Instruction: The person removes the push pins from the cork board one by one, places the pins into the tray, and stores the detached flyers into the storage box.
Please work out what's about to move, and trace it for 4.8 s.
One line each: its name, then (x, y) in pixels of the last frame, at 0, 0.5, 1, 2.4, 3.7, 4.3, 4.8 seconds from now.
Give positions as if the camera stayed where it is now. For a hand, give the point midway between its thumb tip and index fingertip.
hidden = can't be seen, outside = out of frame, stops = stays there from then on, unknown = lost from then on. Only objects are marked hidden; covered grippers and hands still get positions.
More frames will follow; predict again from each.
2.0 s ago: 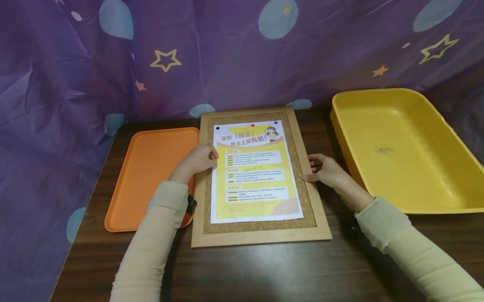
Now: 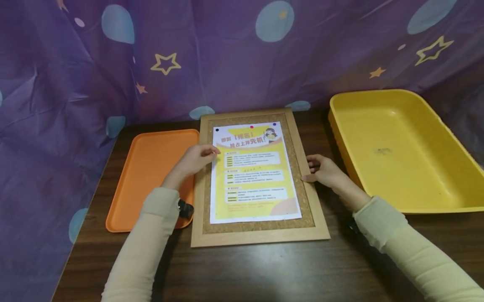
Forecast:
pink push pin: hidden (203, 151) (188, 153) (180, 161) (181, 161) hidden hidden
left hand: (226, 154) (214, 151) (200, 153) (191, 160) (190, 157) (195, 149) (202, 140)

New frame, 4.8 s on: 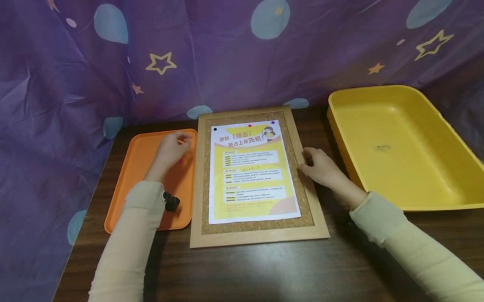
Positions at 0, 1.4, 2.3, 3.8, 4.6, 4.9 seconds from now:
left hand: (200, 139) (219, 133) (224, 130) (224, 128) (224, 130) (223, 132)

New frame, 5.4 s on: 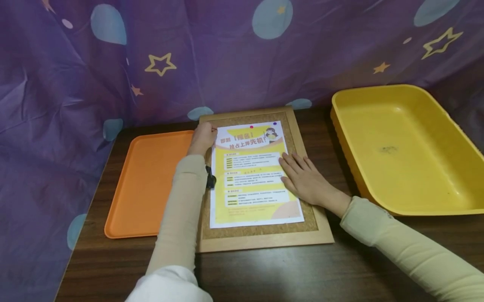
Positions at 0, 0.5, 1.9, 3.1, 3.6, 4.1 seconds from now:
black push pin: hidden hidden (201, 123) (174, 162) stops
left hand: (225, 130) (225, 130) (211, 123) (184, 158) (183, 165) (185, 166)

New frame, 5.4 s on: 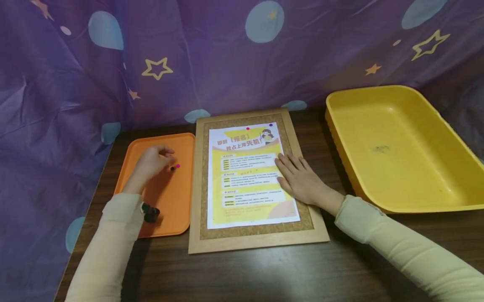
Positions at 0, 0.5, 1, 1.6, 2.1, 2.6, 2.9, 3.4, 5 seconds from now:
left hand: (184, 155) (208, 135) (231, 129) (246, 128) (252, 130) stops

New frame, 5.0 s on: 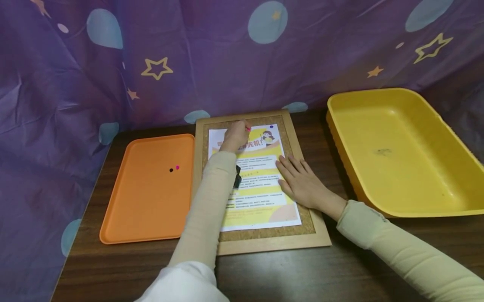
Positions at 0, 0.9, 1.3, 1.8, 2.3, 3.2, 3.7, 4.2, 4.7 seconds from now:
reddish-pink push pin: (248, 128) (248, 129) (248, 128) hidden hidden (180, 156) (182, 160) stops
left hand: (256, 130) (256, 130) (258, 130) (256, 127) (241, 138) (194, 156) (192, 160) stops

